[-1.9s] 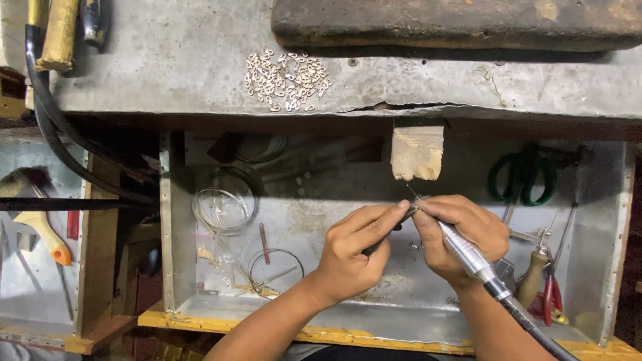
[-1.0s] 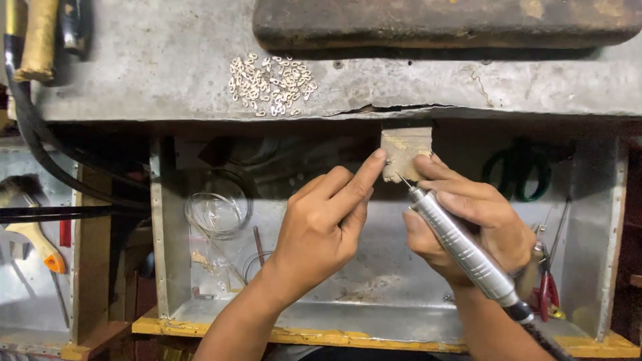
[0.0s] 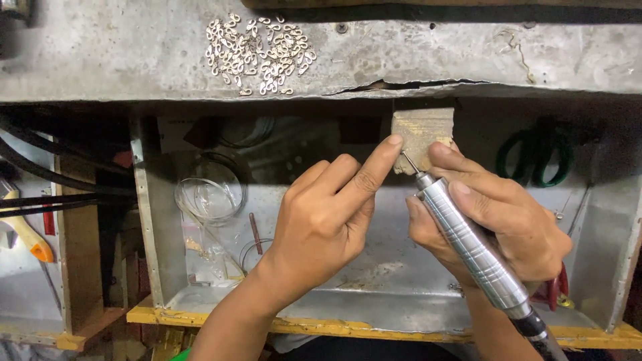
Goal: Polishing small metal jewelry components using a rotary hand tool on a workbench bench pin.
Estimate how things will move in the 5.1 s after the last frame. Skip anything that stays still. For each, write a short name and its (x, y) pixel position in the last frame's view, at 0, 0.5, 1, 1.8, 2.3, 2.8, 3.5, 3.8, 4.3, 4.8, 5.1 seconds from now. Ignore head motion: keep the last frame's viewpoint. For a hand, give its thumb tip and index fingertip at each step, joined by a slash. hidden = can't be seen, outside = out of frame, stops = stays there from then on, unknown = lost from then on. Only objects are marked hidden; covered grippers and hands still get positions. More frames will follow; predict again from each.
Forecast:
silver rotary handpiece: (469, 244) (468, 244) (472, 246) (534, 277) (572, 285) (605, 286) (578, 266) (530, 261) (467, 254) (501, 248) (502, 251)
dark pointed pliers: hidden hidden hidden (197, 169) (197, 116) (346, 232) (445, 207) (373, 170) (353, 197) (400, 243) (399, 242)
small metal jewelry link: hidden hidden hidden hidden hidden hidden hidden (411, 198) (403, 211) (444, 202) (443, 201)
left hand: (367, 177)/(394, 143) (363, 177)/(395, 143) (359, 176)/(397, 143) (218, 160)/(187, 45) (211, 153)/(247, 80) (381, 241)/(382, 229) (433, 221)/(421, 232) (405, 196)/(404, 195) (393, 203)/(396, 184) (402, 233)/(429, 199) (403, 230)/(431, 201)
right hand: (402, 193)/(450, 193) (421, 209)/(457, 189) (401, 195)/(451, 192) (476, 229)/(516, 228) (509, 240)/(556, 232) (553, 262)/(585, 225) (524, 224)/(567, 214) (464, 201)/(468, 212) (406, 206)/(409, 212) (444, 201)/(456, 204) (443, 204)/(455, 207)

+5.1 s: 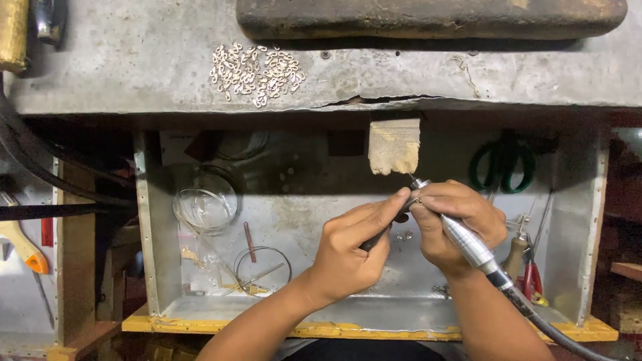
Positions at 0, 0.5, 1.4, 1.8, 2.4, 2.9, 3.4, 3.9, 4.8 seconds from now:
silver rotary handpiece: (465, 239) (466, 239) (443, 235) stops
small metal jewelry link: (415, 199) (414, 201) (381, 163) stops
left hand: (382, 226)/(404, 197) (383, 223)/(409, 195) (343, 189)/(375, 151) stops
right hand: (415, 201)/(425, 203) (412, 200)/(419, 205) (387, 203)/(427, 190) (389, 204)/(426, 188) (388, 204)/(425, 190) stops

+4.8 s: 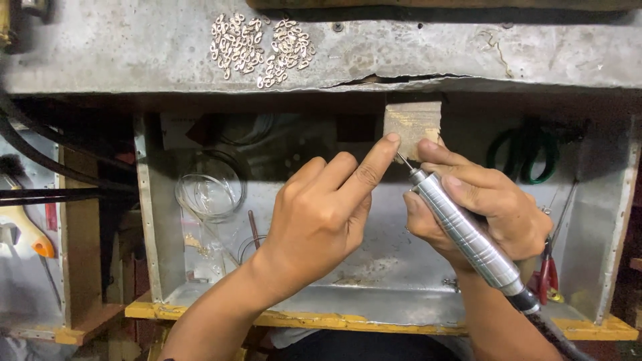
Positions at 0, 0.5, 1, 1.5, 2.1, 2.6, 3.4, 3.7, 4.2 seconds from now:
silver rotary handpiece: (462, 231) (512, 255) (553, 263) (582, 245) (520, 252) (446, 242) (478, 235) (491, 235) (471, 230)
dark pointed pliers: hidden hidden (226, 141) (426, 201) (368, 179) (347, 189) (377, 229) (373, 231) hidden
small metal jewelry link: (396, 155) (375, 133) hidden hidden hidden hidden hidden hidden hidden
small metal jewelry link: hidden hidden hidden hidden hidden (389, 204) (420, 194) (414, 192) (393, 138)
left hand: (352, 179)/(392, 140) (353, 174)/(362, 121) (249, 174)/(262, 120) (401, 223)/(405, 232) (400, 200)/(399, 199) (387, 204)/(382, 203) (382, 221)/(417, 189) (383, 215)/(406, 187) (369, 165)/(392, 127)
right hand: (398, 192)/(444, 185) (462, 227)/(495, 209) (506, 228)/(538, 218) (545, 213)/(571, 196) (451, 197)/(457, 207) (387, 202)/(389, 207) (414, 193)/(428, 202) (426, 203)/(444, 187) (408, 199)/(455, 180)

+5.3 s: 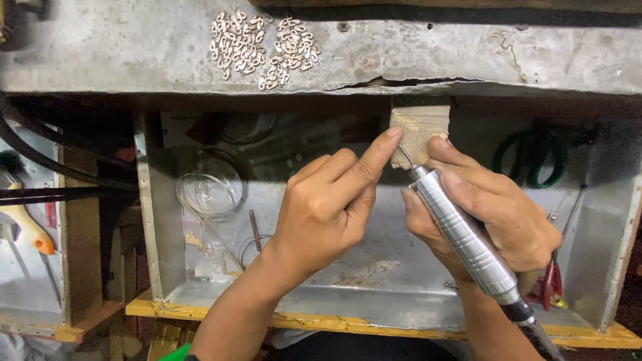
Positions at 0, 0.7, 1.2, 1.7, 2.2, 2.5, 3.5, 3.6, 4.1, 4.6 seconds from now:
silver rotary handpiece: (462, 234) (470, 236) (483, 242) (584, 248) (533, 251) (510, 252) (507, 254) (485, 256) (424, 251) (463, 240)
dark pointed pliers: hidden hidden (228, 137) (397, 201) (418, 215) (418, 219) (353, 191) (346, 187) (352, 204) (372, 227)
small metal jewelry link: hidden hidden hidden hidden hidden hidden hidden hidden (376, 205) (407, 190)
left hand: (366, 169)/(394, 135) (366, 167)/(394, 137) (239, 143)/(218, 40) (392, 222)/(388, 227) (414, 229)/(401, 235) (415, 234)/(401, 237) (387, 210)/(392, 202) (374, 196)/(380, 194) (373, 202)/(376, 204) (380, 222)/(389, 182)
right hand: (401, 188)/(444, 183) (404, 193)/(451, 186) (419, 189)/(457, 191) (535, 220)/(576, 197) (477, 221)/(511, 204) (456, 218)/(487, 205) (446, 201)/(466, 209) (423, 209)/(425, 216) (373, 213)/(377, 208) (409, 191)/(418, 193)

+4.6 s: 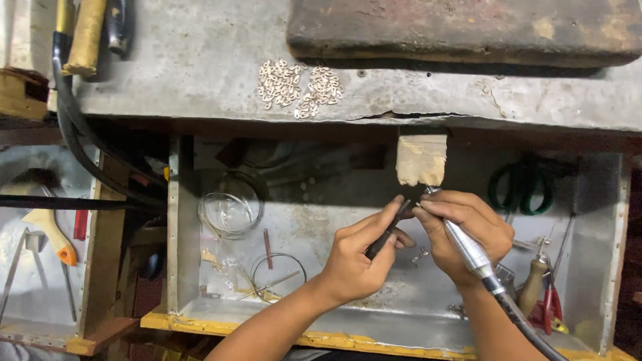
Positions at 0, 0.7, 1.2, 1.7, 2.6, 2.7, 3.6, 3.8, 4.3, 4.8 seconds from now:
silver rotary handpiece: (464, 247) (469, 240) (497, 254) (476, 244) (473, 243) (476, 243) (471, 242) stops
small metal jewelry link: (414, 204) (415, 209) (408, 170) stops
left hand: (390, 233)/(398, 197) (385, 229)/(407, 203) (382, 196)/(401, 162) (370, 195)/(407, 164) stops
right hand: (416, 205)/(423, 206) (416, 210)/(424, 204) (435, 220)/(477, 206) (414, 208)/(455, 199) (415, 213)/(455, 197) (416, 213)/(458, 200) (411, 215)/(451, 202) (412, 209)/(451, 203) stops

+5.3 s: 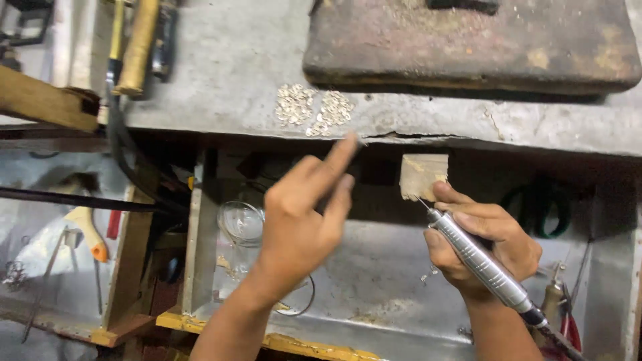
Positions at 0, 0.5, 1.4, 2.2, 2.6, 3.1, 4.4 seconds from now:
silver rotary handpiece: (478, 260) (563, 282) (532, 263) (442, 266) (466, 261) (474, 267) (468, 261)
dark pointed pliers: hidden (360, 223) (444, 253) (367, 225) (382, 244) (393, 256) hidden
small metal jewelry link: hidden hidden hidden (398, 230) (418, 222) (424, 226) (408, 187)
left hand: (347, 178)/(352, 137) (371, 256)/(382, 229) (420, 262)/(423, 268) (397, 234)/(397, 231) (390, 248)/(395, 204) (394, 253)/(412, 223) (388, 208)/(403, 178)
right hand: (423, 229)/(457, 219) (520, 259)/(543, 237) (488, 236)/(514, 223) (394, 234)/(399, 236) (420, 224)/(427, 225) (424, 228)/(431, 229) (413, 229)/(452, 217)

